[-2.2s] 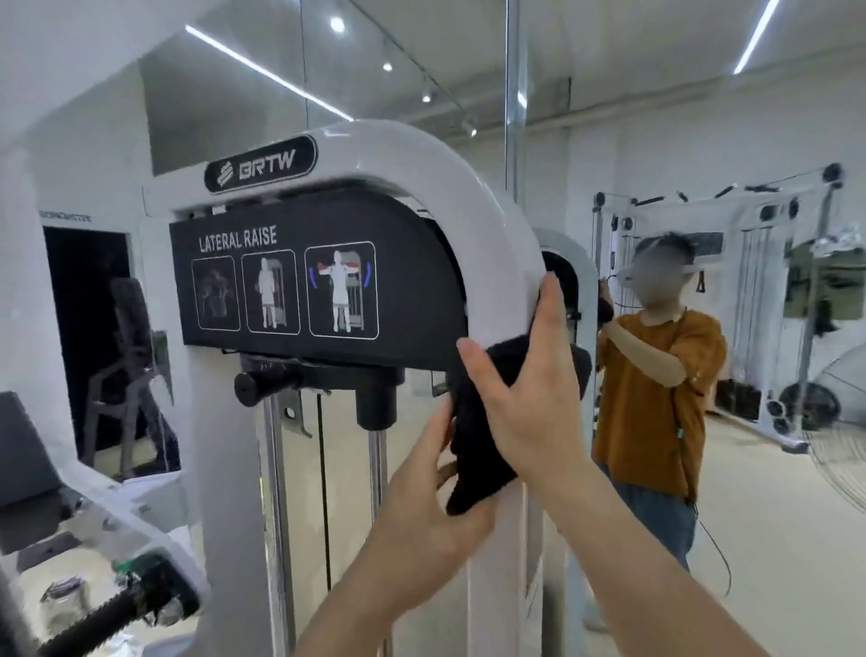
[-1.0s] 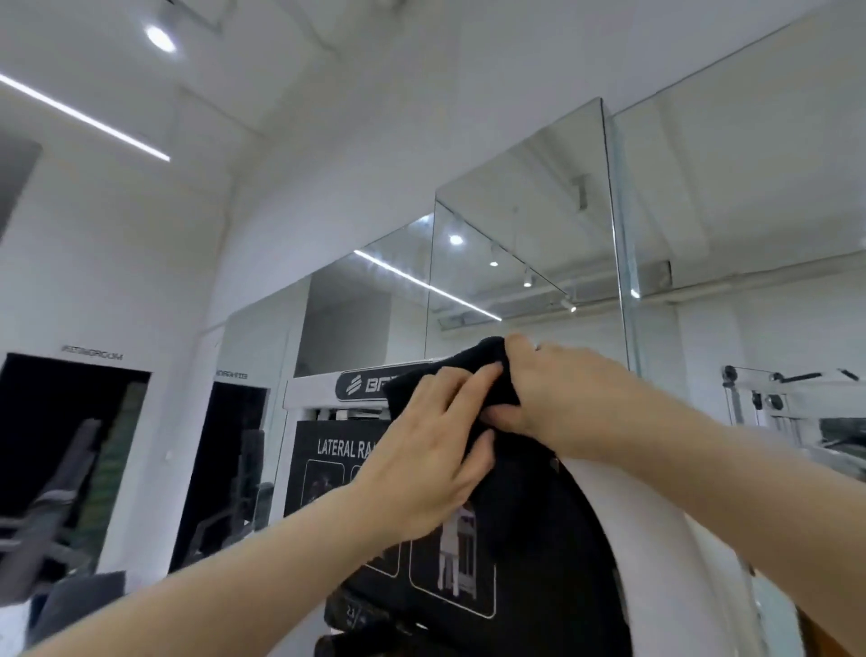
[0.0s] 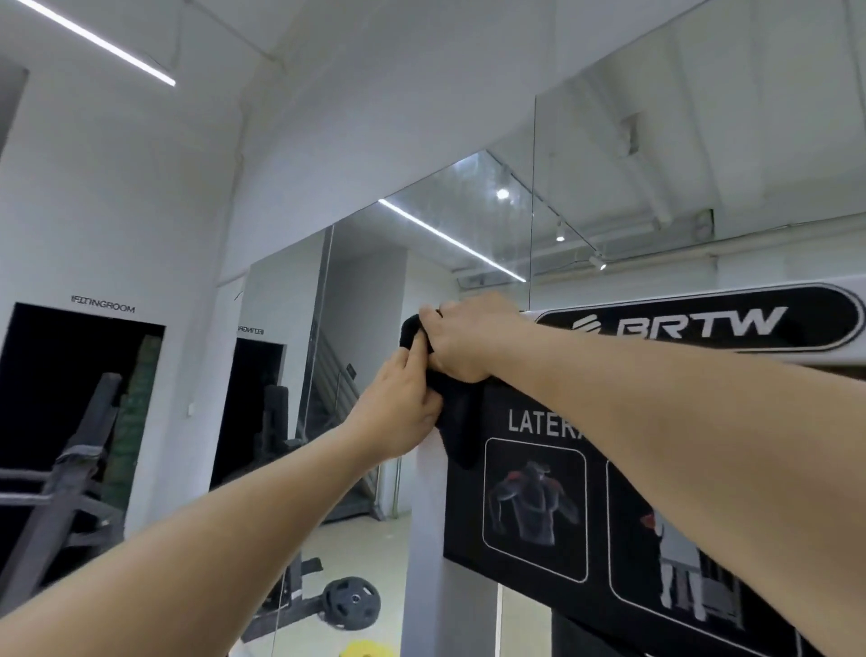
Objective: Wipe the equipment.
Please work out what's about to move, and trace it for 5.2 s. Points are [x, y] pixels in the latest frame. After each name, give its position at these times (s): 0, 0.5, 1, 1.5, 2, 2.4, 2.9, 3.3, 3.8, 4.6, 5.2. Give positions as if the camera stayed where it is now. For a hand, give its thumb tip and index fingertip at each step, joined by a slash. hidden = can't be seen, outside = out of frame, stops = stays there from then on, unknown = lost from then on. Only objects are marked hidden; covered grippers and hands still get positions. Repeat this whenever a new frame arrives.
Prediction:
black cleaning cloth: [449, 393] [417, 489] [437, 463] [451, 436] [445, 486] [481, 536] [416, 651] [438, 597] [495, 560] [639, 622] [801, 639]
left hand: [433, 386]/[430, 319] [411, 476]/[410, 465] [415, 439]/[418, 415] [430, 429]/[430, 360] [426, 479]/[427, 415] [472, 540]/[457, 508] [416, 600]/[406, 620] [435, 520]/[425, 542] [467, 572]/[460, 455] [511, 592]/[514, 448] [568, 594]/[622, 530]
right hand: [430, 341]/[429, 309] [436, 478]/[432, 443] [419, 439]/[408, 376] [447, 441]/[439, 376] [465, 476]/[443, 428] [445, 509]/[447, 420] [420, 614]/[428, 539] [447, 565]/[449, 507] [506, 489]/[496, 412] [632, 551]/[605, 466] outside/[805, 498]

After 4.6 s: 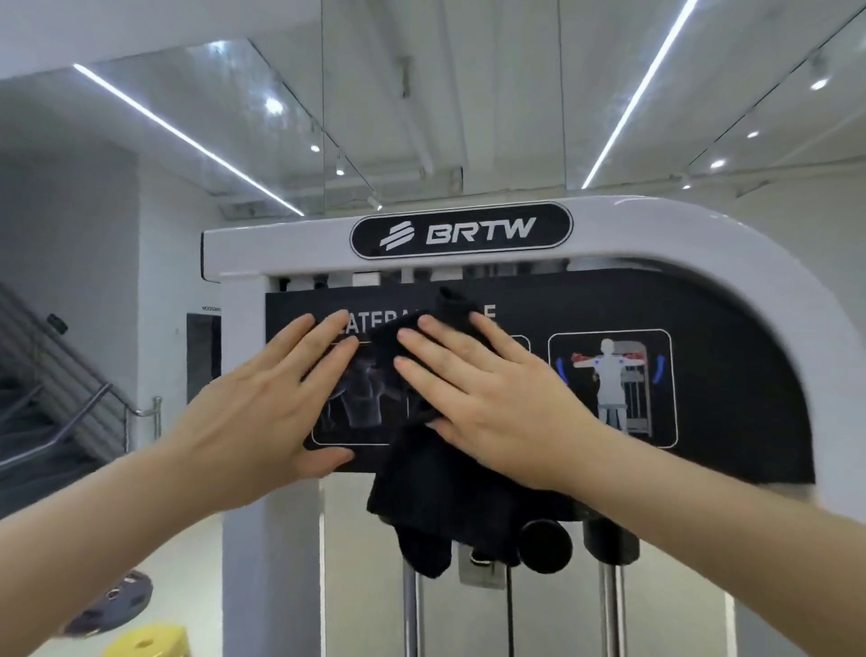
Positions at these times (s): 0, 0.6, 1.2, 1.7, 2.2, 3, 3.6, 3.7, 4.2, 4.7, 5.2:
black cleaning cloth: [447, 454] [535, 426] [544, 395] [509, 285] [586, 266] [849, 568] outside outside [859, 566] outside outside
left hand: [345, 471]/[338, 350] [400, 448]/[434, 394] [497, 366]/[501, 276] [467, 432]/[486, 347] [606, 225]/[601, 178] [840, 541]/outside [845, 504]/[849, 509] [842, 517]/[836, 527] outside/[805, 511] outside/[819, 651] outside
right hand: [441, 406]/[419, 350] [577, 413]/[539, 344] [566, 354]/[561, 280] [492, 227]/[479, 174] [578, 176]/[580, 134] outside/[853, 465] [851, 564]/outside outside outside outside outside

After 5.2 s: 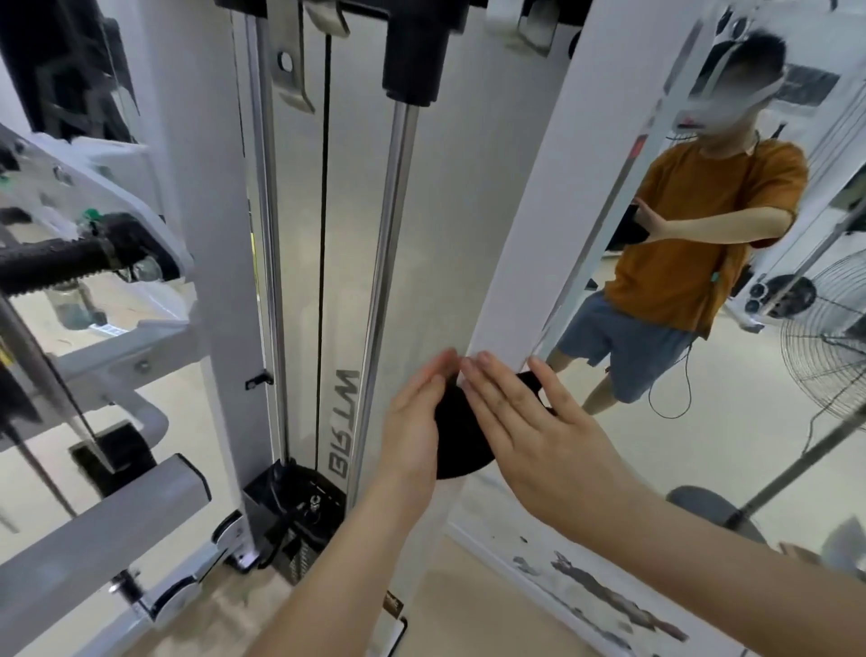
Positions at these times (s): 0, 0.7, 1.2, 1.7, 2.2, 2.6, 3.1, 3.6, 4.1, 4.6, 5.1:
black cleaning cloth: [467, 427] [478, 444] [443, 482] [429, 518] [414, 531] [413, 563] [398, 582] [391, 590] [394, 579] [394, 576] [381, 614]
left hand: [444, 381]/[466, 354] [441, 394]/[466, 368] [424, 487]/[442, 429] [413, 518]/[420, 491] [377, 540]/[390, 537] [352, 551]/[361, 528] [354, 538]/[355, 533] [348, 538]/[352, 530] [354, 538]/[360, 518] [330, 566]/[346, 543] [370, 615]/[382, 583]
right hand: [508, 429]/[484, 365] [490, 472]/[462, 453] [462, 474]/[473, 471] [433, 527]/[457, 514] [401, 524]/[441, 521] [421, 558]/[413, 532] [379, 580]/[394, 568] [377, 579]/[384, 582] [383, 560]/[387, 566] [382, 560]/[387, 563] [374, 609]/[374, 602]

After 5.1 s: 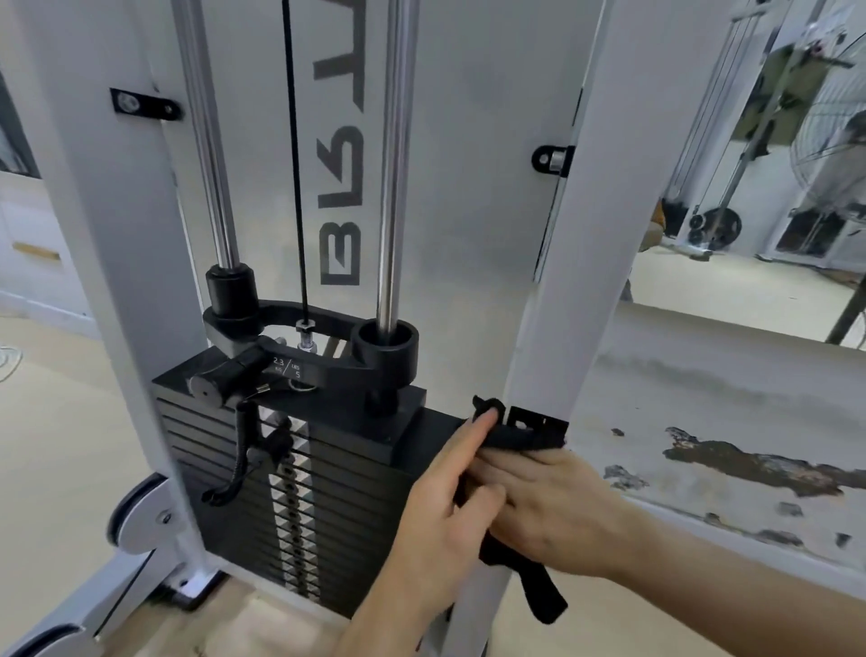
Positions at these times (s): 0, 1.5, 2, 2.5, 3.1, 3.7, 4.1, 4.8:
black cleaning cloth: [511, 488] [506, 594] outside outside outside outside [224, 576] [269, 598]
left hand: [494, 482]/[501, 406] [489, 654]/[456, 583] outside outside outside [222, 652]/[205, 642] [231, 566]/[217, 547] [276, 595]/[263, 579]
right hand: [486, 496]/[477, 487] [487, 615]/[466, 603] outside outside outside outside/[256, 650] outside/[272, 603] outside/[304, 604]

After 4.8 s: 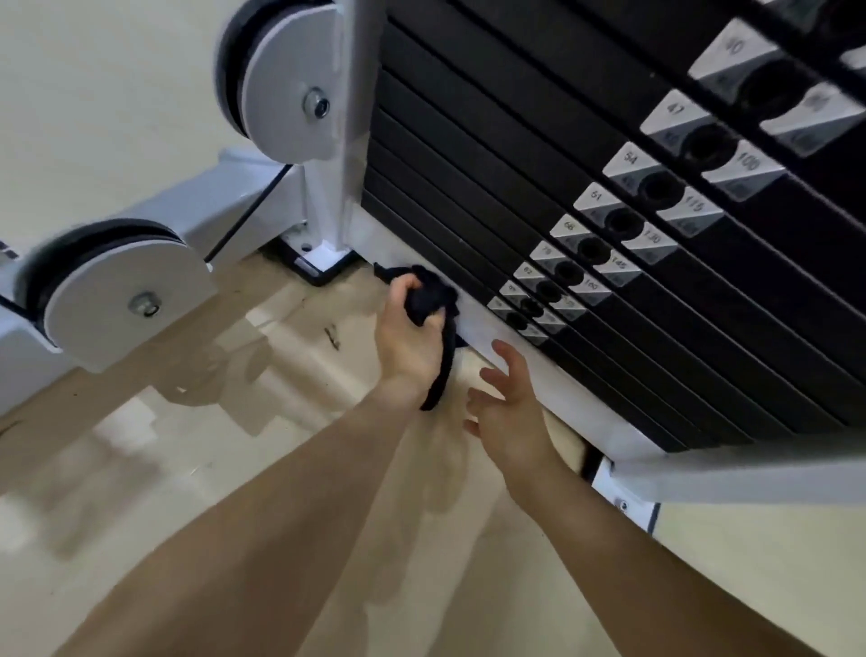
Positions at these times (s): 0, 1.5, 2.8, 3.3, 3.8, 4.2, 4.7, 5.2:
black cleaning cloth: [430, 312] [615, 492] [366, 231] [305, 88] [298, 97] [278, 2] [258, 116] [214, 268]
left hand: [438, 312]/[428, 285] [634, 542]/[659, 525] [382, 233]/[392, 227] [283, 132]/[295, 99] [267, 146]/[287, 98] outside [210, 68]/[245, 94] [211, 344]/[221, 288]
right hand: [472, 398]/[488, 337] [655, 575]/[652, 533] [367, 285]/[348, 247] [306, 131]/[286, 86] [299, 132]/[308, 63] [281, 44]/outside [284, 132]/[261, 59] [197, 359]/[166, 314]

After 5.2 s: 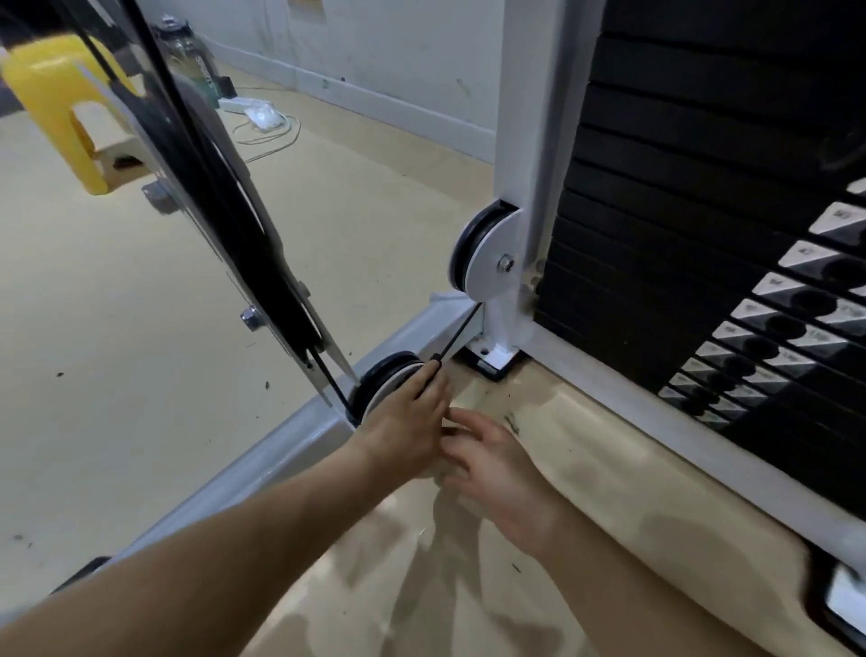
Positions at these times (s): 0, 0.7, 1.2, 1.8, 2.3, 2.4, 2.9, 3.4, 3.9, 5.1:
black cleaning cloth: [433, 377] [418, 388] [358, 447] [425, 387] [409, 418] [403, 434] [471, 495] hidden hidden hidden
left hand: [434, 431]/[436, 390] [381, 448]/[393, 429] [363, 459]/[354, 412] [379, 429]/[361, 418] [358, 460]/[380, 414] [376, 457]/[386, 416] [470, 442]/[495, 427] unknown
right hand: [441, 442]/[423, 412] [412, 447]/[403, 411] [370, 438]/[367, 417] [428, 408]/[434, 377] [414, 412]/[420, 379] [388, 435]/[382, 416] [499, 424]/[514, 439] unknown

